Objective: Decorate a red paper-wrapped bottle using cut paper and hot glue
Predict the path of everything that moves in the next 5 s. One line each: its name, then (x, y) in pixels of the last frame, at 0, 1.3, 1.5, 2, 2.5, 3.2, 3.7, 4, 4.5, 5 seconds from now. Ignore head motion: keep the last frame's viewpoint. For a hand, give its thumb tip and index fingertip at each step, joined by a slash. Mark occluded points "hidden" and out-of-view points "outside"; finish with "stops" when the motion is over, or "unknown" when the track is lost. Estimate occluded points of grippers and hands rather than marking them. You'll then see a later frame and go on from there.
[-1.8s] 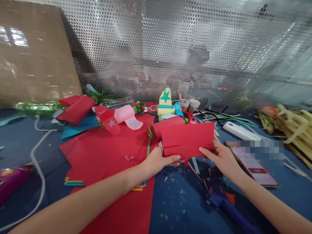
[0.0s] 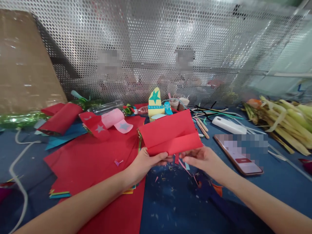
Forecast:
folded red paper sheet: (171, 135) (168, 131) (169, 132) (176, 138) (173, 135) (173, 136) (182, 128) (185, 128) (191, 125) (188, 130)
left hand: (172, 155)/(171, 152) (177, 154)/(173, 151) (174, 152)/(171, 149) (178, 161)/(176, 157) (177, 158)/(174, 154) (177, 157)/(174, 154) (176, 153)/(170, 158) (176, 153)/(167, 159) (187, 178)/(186, 177) (186, 182)/(184, 184)
right hand: (182, 158)/(182, 154) (202, 137)/(199, 149) (209, 131)/(199, 145) (181, 160)/(180, 159) (187, 151)/(191, 159) (184, 152)/(187, 159) (193, 143)/(193, 148) (195, 141)/(195, 144) (200, 134)/(202, 141) (196, 138)/(198, 145)

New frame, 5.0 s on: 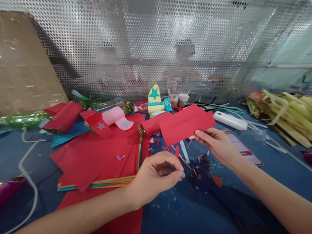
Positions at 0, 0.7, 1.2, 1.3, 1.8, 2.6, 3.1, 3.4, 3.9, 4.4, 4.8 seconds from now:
folded red paper sheet: (187, 125) (186, 126) (186, 128) (186, 129) (185, 133) (185, 134) (184, 134) (184, 134) (189, 137) (177, 153) (180, 162)
left hand: (185, 173)/(182, 175) (186, 172)/(181, 172) (174, 161)/(171, 170) (172, 159)/(171, 170) (176, 175)/(173, 179) (176, 180)/(176, 184) (179, 179)/(179, 183) (177, 180)/(176, 186) (163, 140)/(162, 128) (174, 148)/(174, 145) (170, 143)/(166, 135)
right hand: (195, 131)/(197, 138) (194, 132)/(194, 138) (192, 133)/(193, 139) (191, 134)/(193, 139) (191, 136)/(192, 142) (190, 137)/(192, 142) (190, 136)/(192, 142) (190, 136)/(192, 142) (200, 134)/(195, 136) (188, 139)/(191, 141) (185, 142)/(194, 149)

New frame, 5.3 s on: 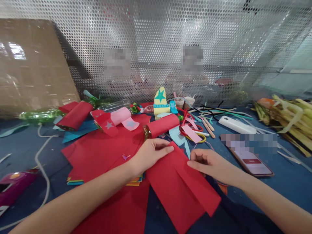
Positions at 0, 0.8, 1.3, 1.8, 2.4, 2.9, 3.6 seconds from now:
folded red paper sheet: (180, 185) (171, 187) (172, 185) (168, 184) (169, 185) stops
scissors with red and yellow handles: (195, 130) (195, 130) (195, 130) (195, 130) (204, 127) (213, 124) (205, 119)
dark blue hot glue gun: (223, 200) (223, 200) (226, 180) (224, 181) stops
wide pink paper scrap: (192, 133) (192, 133) (192, 133) (196, 133) (186, 145) stops
right hand: (185, 163)/(196, 168) (218, 184)/(228, 180) (232, 188)/(226, 179) (193, 134)/(191, 129) unknown

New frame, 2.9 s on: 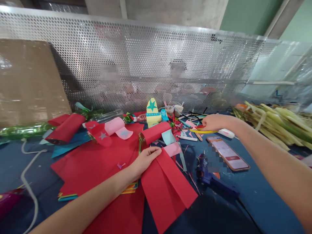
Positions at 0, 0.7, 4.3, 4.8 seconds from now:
scissors with red and yellow handles: (197, 128) (190, 124) (203, 129) (208, 125)
left hand: (164, 149)/(164, 154) (165, 150)/(163, 155) (192, 131)/(189, 127) (193, 118)/(190, 115)
right hand: (198, 130)/(202, 130) (185, 133)/(183, 132) (192, 129)/(188, 130) (195, 127)/(191, 127)

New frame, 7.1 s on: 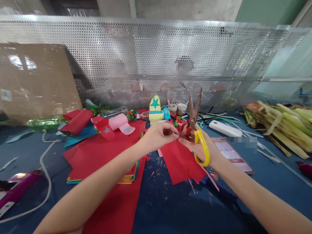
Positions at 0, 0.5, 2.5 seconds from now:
folded red paper sheet: (182, 160) (174, 149) (174, 153)
left hand: (177, 136)/(177, 137) (172, 127)/(170, 129) (166, 123)/(164, 125)

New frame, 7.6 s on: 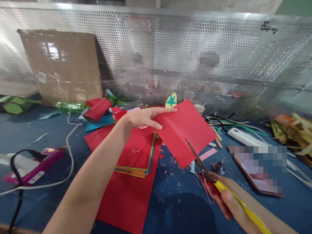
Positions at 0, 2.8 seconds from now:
folded red paper sheet: (184, 133) (190, 141)
left hand: (164, 129)/(176, 110) (168, 138)/(188, 119)

